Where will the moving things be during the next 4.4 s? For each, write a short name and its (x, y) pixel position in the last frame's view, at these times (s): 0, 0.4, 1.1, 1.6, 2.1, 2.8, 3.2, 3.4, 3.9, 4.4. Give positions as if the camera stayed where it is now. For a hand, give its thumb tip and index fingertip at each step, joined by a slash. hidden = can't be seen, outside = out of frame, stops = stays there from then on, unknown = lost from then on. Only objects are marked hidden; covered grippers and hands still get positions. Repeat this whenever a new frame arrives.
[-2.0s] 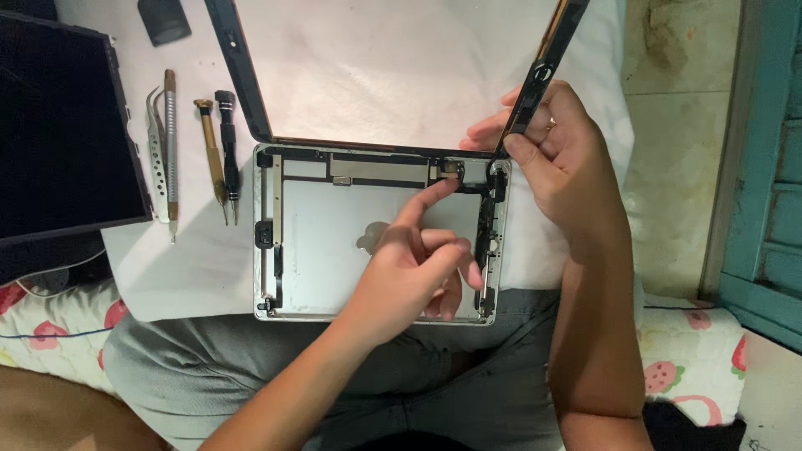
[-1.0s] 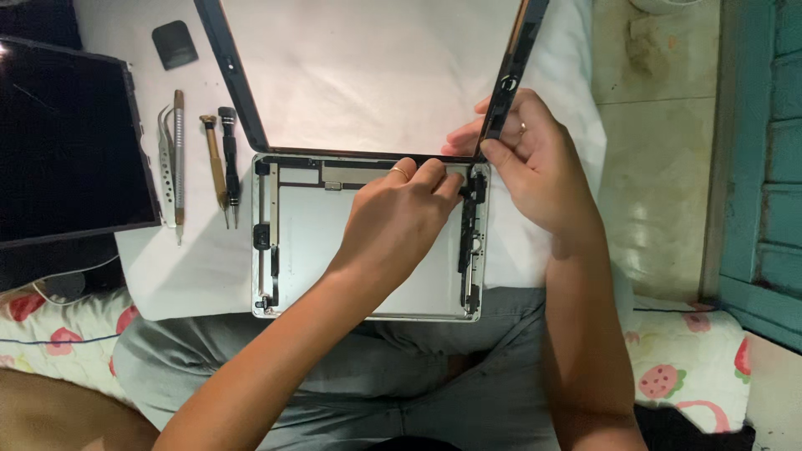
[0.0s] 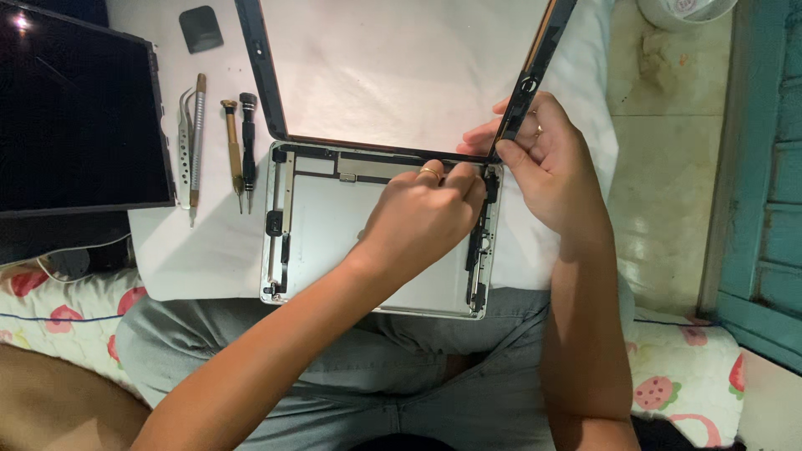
silver tablet back housing: (373, 231) (373, 231) (373, 231) (373, 231) (386, 284) (380, 294) (387, 293) (373, 297) (382, 288) (357, 312)
black-framed touchscreen glass: (403, 60) (403, 62) (407, 60) (421, 73) (503, 143) (493, 182) (514, 187) (517, 180) (514, 183) (548, 279)
left hand: (452, 184)/(460, 194) (427, 190)/(452, 191) (491, 214)/(487, 172) (351, 356)/(346, 363) (345, 334)/(346, 308) (331, 338)/(337, 299) (334, 329)/(346, 299) (325, 332)/(337, 312) (323, 314)/(328, 293) (289, 322)/(307, 288)
right hand: (503, 138)/(500, 120) (503, 138)/(498, 119) (502, 138)/(505, 121) (510, 161)/(506, 142) (554, 277)/(566, 233) (553, 250)/(504, 239) (563, 256)/(519, 258) (570, 252)/(547, 210) (614, 255)/(566, 219) (614, 194)/(551, 204)

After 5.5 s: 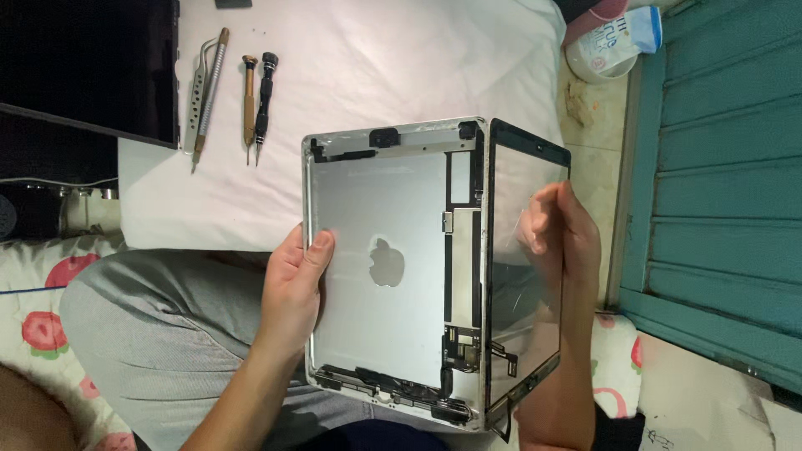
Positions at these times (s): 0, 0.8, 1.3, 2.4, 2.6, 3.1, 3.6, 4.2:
silver tablet back housing: (392, 267) (308, 204) (310, 190) (416, 72) (446, 70) (384, 145) (412, 178) (412, 178)
black-framed touchscreen glass: (528, 269) (538, 233) (551, 198) (556, 209) (553, 216) (544, 181) (505, 187) (493, 196)
left hand: (320, 235)/(333, 239) (235, 192)/(249, 199) (239, 181)/(240, 211) (403, 55)/(408, 72) (403, 61)/(410, 55) (353, 123)/(341, 92) (346, 167)/(335, 128) (359, 209)/(372, 216)
right hand: (566, 188)/(538, 196) (605, 198)/(578, 194) (614, 171)/(603, 160) (606, 202)/(601, 188) (608, 193)/(602, 179) (623, 175)/(611, 162) (588, 179)/(575, 162) (576, 192)/(572, 169)

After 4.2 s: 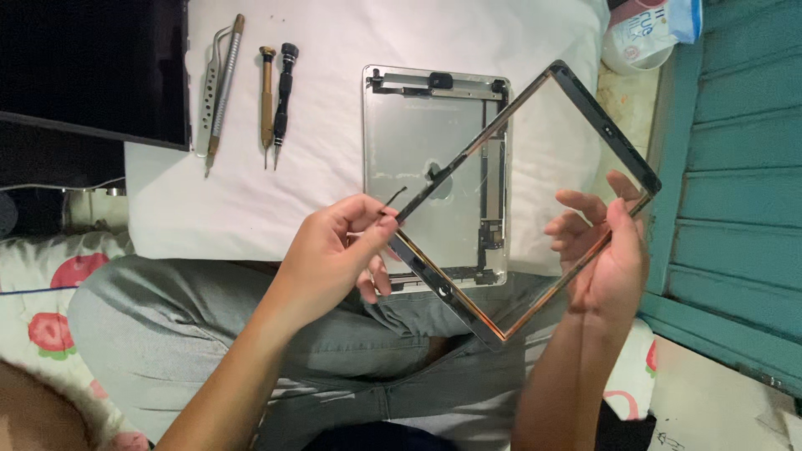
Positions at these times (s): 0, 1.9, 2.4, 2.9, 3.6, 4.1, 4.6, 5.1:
silver tablet back housing: (437, 178) (437, 178) (437, 178) (446, 190) (464, 163) (461, 159) (463, 167) (468, 175)
black-framed touchscreen glass: (523, 203) outside (145, 46) stops
gold precision screwdriver: (267, 103) (267, 103) (267, 103) (267, 103) (267, 103) (263, 93) (264, 55) (288, 88)
left hand: (389, 224)/(401, 230) outside outside unknown
right hand: (618, 206)/(614, 179) (572, 169)/(568, 149) (527, 180)/(527, 151) (522, 182)/(521, 154) (481, 109)/(467, 79) (495, 148)/(502, 102) (531, 154)/(532, 111) (534, 175)/(547, 138)

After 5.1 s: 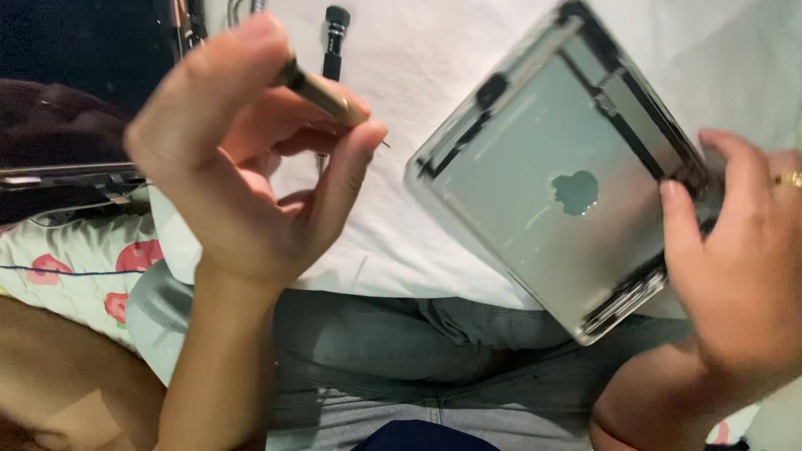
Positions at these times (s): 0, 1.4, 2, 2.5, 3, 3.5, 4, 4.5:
gold precision screwdriver: (326, 98) hidden hidden hidden hidden (381, 102) (319, 36) outside
left hand: (367, 113)/(288, 34) (427, 158)/(443, 124) (457, 143)/(463, 118) (454, 134)/(470, 110) (444, 136)/(457, 104) (420, 126)/(329, 30) outside outside
right hand: (671, 187)/(705, 134) (640, 152)/(669, 92) (640, 151)/(671, 91) (641, 152)/(672, 89) (642, 150)/(674, 89) (645, 149)/(673, 91) (635, 152)/(670, 95) (636, 151)/(670, 93)

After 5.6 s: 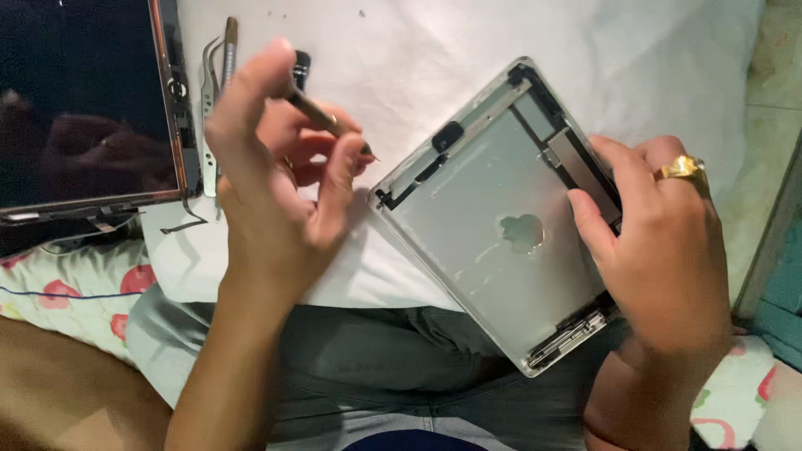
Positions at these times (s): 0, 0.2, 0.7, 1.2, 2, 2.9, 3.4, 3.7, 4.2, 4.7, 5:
silver tablet back housing: (519, 223) (516, 214) (516, 214) (516, 214) (516, 214) (516, 214) (524, 209) (528, 211) (521, 208) (526, 209) (528, 211)
gold precision screwdriver: (320, 115) (301, 97) (293, 93) (329, 112) (318, 104) (357, 110) stops
left hand: (350, 132)/(275, 61) (321, 114)/(244, 39) (310, 110)/(239, 54) (336, 131)/(291, 52) (325, 131)/(290, 47) (397, 191)/(371, 150) (402, 182)/(380, 151) (403, 182)/(380, 155) (402, 182)/(378, 155) (395, 181)/(380, 155) (396, 185)/(377, 160)
right hand: (580, 192)/(599, 135) (516, 186)/(525, 145) (434, 157)/(401, 167) (394, 195)/(406, 181) (399, 175)/(407, 185) (406, 149)/(427, 149) (408, 158)/(438, 154) (420, 190)/(445, 164) (408, 181)/(419, 153) (411, 157)/(422, 139) (557, 146)/(623, 77)

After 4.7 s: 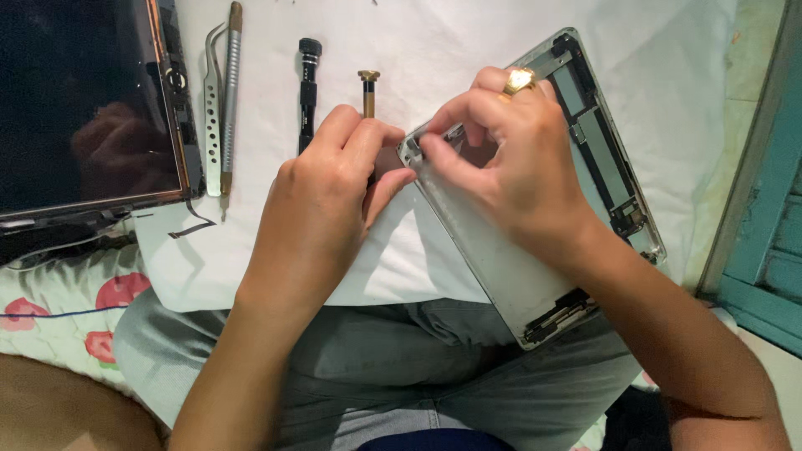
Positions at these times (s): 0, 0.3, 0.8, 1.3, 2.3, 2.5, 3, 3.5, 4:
silver tablet back housing: (533, 197) (534, 199) (523, 208) (531, 205) (532, 206) (530, 208) (521, 210) stops
gold precision screwdriver: (368, 101) (368, 101) (350, 104) hidden hidden hidden hidden hidden hidden
left hand: (409, 173)/(394, 146) (409, 176)/(390, 151) (378, 169)/(392, 136) (437, 197)/(434, 161) (431, 190)/(443, 162) (432, 193)/(442, 164) (427, 191)/(450, 168) (446, 185)/(464, 177) (442, 180)/(473, 165)
right hand: (424, 148)/(436, 129) (563, 135)/(628, 67) (515, 147)/(515, 87) (484, 240)/(530, 119) (484, 242)/(529, 120) (484, 241)/(530, 118) (551, 171)/(592, 104) (553, 153)/(582, 115) (553, 154)/(581, 115)

